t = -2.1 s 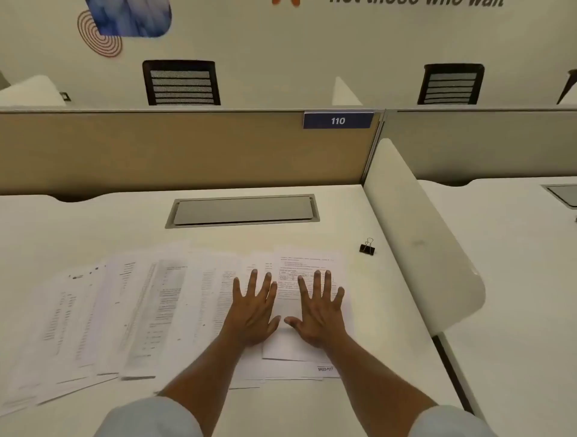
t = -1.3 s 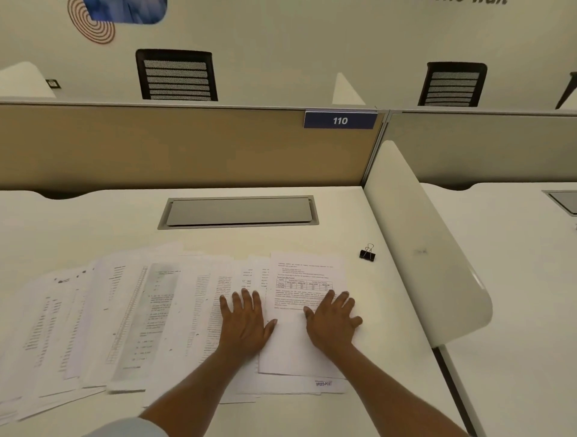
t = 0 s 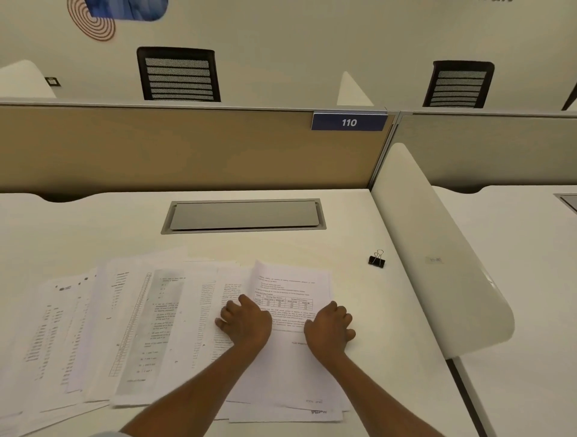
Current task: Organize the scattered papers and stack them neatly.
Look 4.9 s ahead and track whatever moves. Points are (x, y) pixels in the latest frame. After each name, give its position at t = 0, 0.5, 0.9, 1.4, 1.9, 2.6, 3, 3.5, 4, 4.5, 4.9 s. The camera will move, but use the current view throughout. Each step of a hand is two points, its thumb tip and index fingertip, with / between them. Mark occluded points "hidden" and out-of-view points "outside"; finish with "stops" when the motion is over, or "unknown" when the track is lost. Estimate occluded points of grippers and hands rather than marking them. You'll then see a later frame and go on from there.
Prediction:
stack of printed white papers: (287, 335) (285, 329) (284, 329) (285, 313) (285, 295) (279, 270) (275, 269) (275, 269) (276, 267) (277, 267) (261, 297)
left hand: (262, 313)/(246, 308) (268, 299)/(245, 294) (272, 302)/(254, 298) (261, 303)/(262, 284) (260, 287)/(258, 268) (261, 280)/(257, 255) (257, 277)/(252, 257) (232, 208)/(242, 220) (222, 205)/(233, 222) (255, 266)/(248, 259) (241, 282)/(235, 278)
right hand: (313, 321)/(327, 314) (315, 319)/(327, 310) (311, 317)/(324, 309) (311, 294)/(340, 288) (308, 293)/(312, 278) (309, 277)/(311, 262) (299, 279)/(304, 265) (300, 285)/(304, 267) (310, 255)/(308, 247) (302, 268)/(304, 264) (287, 283)/(289, 277)

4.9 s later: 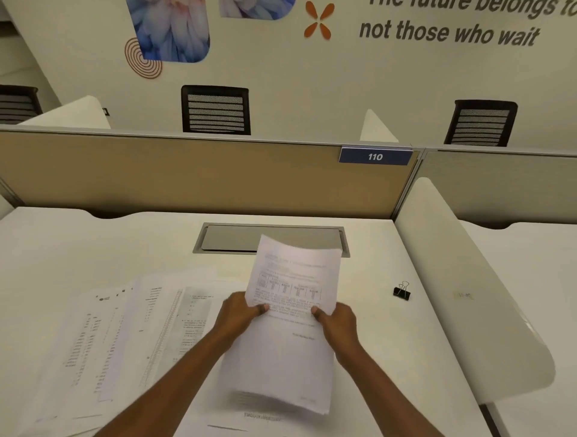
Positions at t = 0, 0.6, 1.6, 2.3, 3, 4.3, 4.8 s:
stack of printed white papers: (288, 320) (279, 350) (248, 353) (239, 354) (218, 346) (205, 338) (200, 337)
left hand: (270, 304)/(263, 299) (259, 332)/(244, 330) (217, 338)/(208, 333) (214, 339)/(203, 323) (187, 324)/(184, 317) (170, 318)/(167, 315) (179, 314)/(172, 308)
right hand: (314, 308)/(315, 302) (312, 337)/(315, 339) (283, 345)/(282, 335) (263, 339)/(275, 330) (256, 327)/(256, 323) (237, 323)/(242, 315) (230, 325)/(235, 315)

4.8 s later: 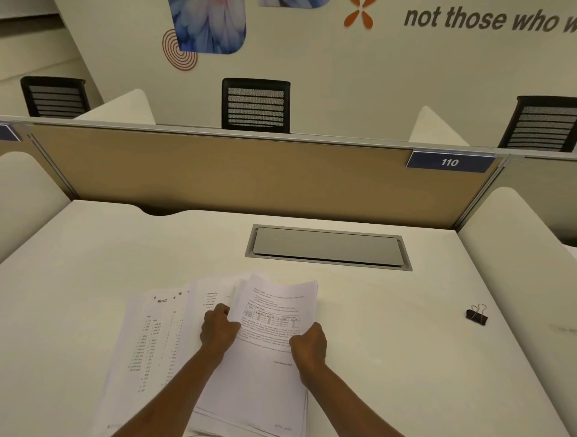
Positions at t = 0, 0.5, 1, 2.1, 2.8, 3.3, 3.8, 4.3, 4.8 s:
stack of printed white papers: (262, 351) (254, 351) (256, 348) (295, 310) (328, 304) (326, 303) (331, 302) (325, 299) (326, 305)
left hand: (239, 324)/(231, 317) (236, 322)/(210, 320) (236, 324)/(228, 318) (277, 306)/(278, 283) (306, 265)/(298, 258) (283, 231)/(279, 265) (290, 231)/(292, 256) (308, 279)/(298, 262) (299, 252)/(288, 255)
right hand: (294, 341)/(298, 330) (284, 342)/(289, 328) (295, 342)/(293, 327) (321, 307)/(324, 288) (358, 304)/(366, 288) (351, 304)/(355, 287) (356, 304)/(357, 293) (351, 307)/(352, 293) (349, 312)/(350, 297)

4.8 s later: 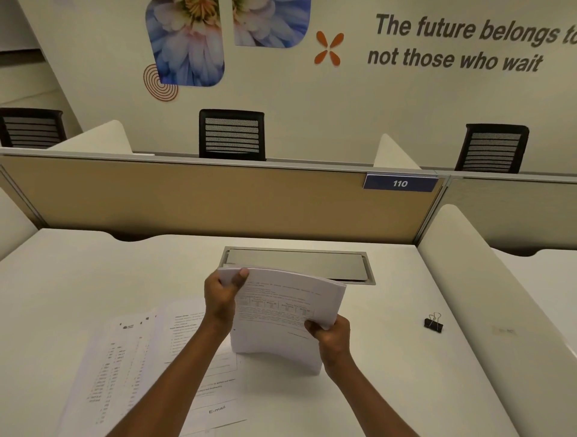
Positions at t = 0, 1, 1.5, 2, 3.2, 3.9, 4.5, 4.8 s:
stack of printed white papers: (281, 317) (281, 314) (281, 317) (251, 336) (203, 364) (189, 365) (175, 370) (171, 372)
left hand: (249, 267)/(246, 272) (249, 274)/(248, 271) (268, 300)/(261, 291) (233, 314)/(221, 307) (168, 344)/(161, 343) (156, 343)/(154, 334) (139, 356)/(133, 348) (136, 355)/(134, 347)
right hand: (305, 324)/(306, 310) (305, 325)/(305, 308) (303, 325)/(305, 313) (277, 328)/(279, 318) (232, 349)/(234, 343) (219, 348)/(223, 340) (206, 354)/(211, 341) (205, 353)/(212, 342)

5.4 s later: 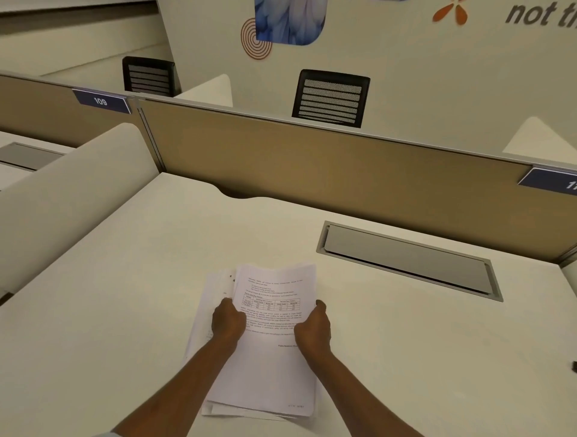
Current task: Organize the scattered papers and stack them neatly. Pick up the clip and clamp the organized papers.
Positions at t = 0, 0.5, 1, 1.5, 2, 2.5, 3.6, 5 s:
stack of printed white papers: (269, 338) (262, 341) (249, 337) (245, 341) (243, 337) (248, 335) (362, 292) (362, 306)
left hand: (237, 314)/(237, 309) (233, 311)/(230, 303) (218, 313)/(217, 303) (210, 314)/(211, 310) (222, 308)/(202, 297) (231, 315)/(226, 307) (327, 292)/(332, 265) (352, 317)/(345, 289)
right hand: (296, 323)/(309, 306) (297, 328)/(304, 318) (281, 319)/(293, 299) (281, 324)/(285, 313) (272, 320)/(278, 306) (281, 317)/(291, 300) (397, 311)/(399, 296) (409, 363)/(404, 354)

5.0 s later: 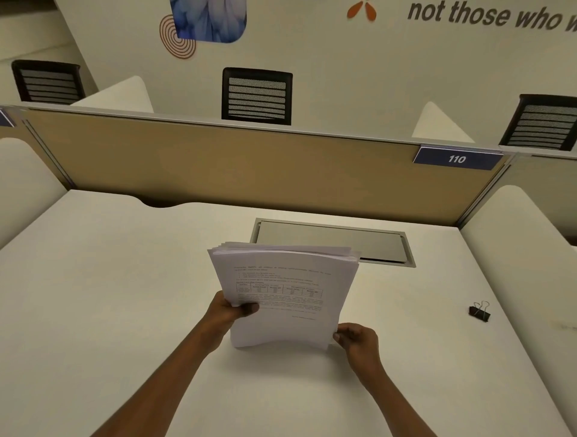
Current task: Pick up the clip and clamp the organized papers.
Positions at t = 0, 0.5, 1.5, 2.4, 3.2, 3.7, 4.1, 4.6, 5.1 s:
stack of printed white papers: (283, 296) (285, 295) (282, 294) (295, 298) stops
left hand: (263, 309)/(262, 282) (264, 307)/(261, 282) (265, 310)/(263, 287) (275, 308)/(272, 293) (255, 239)/(245, 243) (237, 240)/(249, 246) (269, 298)/(265, 279) (274, 293)/(268, 280) (273, 291)/(267, 273)
right hand: (336, 339)/(329, 333) (336, 344)/(328, 339) (311, 320)/(313, 297) (318, 335)/(322, 327) (318, 331)/(318, 320) stops

